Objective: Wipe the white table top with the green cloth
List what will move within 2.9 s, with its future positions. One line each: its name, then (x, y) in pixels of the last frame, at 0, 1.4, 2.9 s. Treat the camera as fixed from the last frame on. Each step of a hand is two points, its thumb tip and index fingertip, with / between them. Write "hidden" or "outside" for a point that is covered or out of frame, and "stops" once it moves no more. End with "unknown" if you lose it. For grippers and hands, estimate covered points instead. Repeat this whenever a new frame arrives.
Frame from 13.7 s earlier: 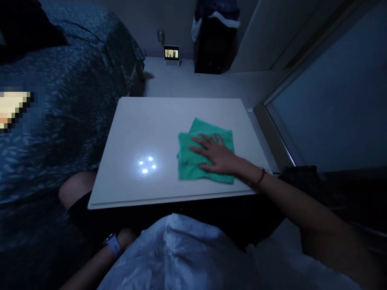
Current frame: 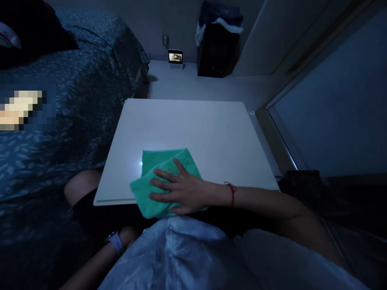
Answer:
green cloth: (167, 182) (187, 177) (219, 153)
right hand: (171, 209)/(151, 198) (182, 205)/(168, 183) (210, 155)/(208, 141)

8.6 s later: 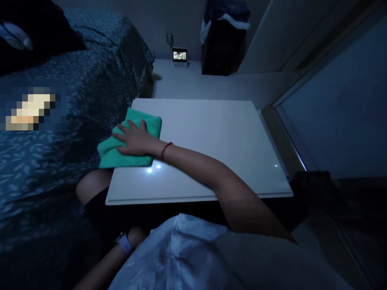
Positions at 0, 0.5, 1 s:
green cloth: (132, 140) (205, 106) (244, 118)
right hand: (118, 150)/(113, 135) (197, 101)/(201, 95) (237, 113)/(246, 107)

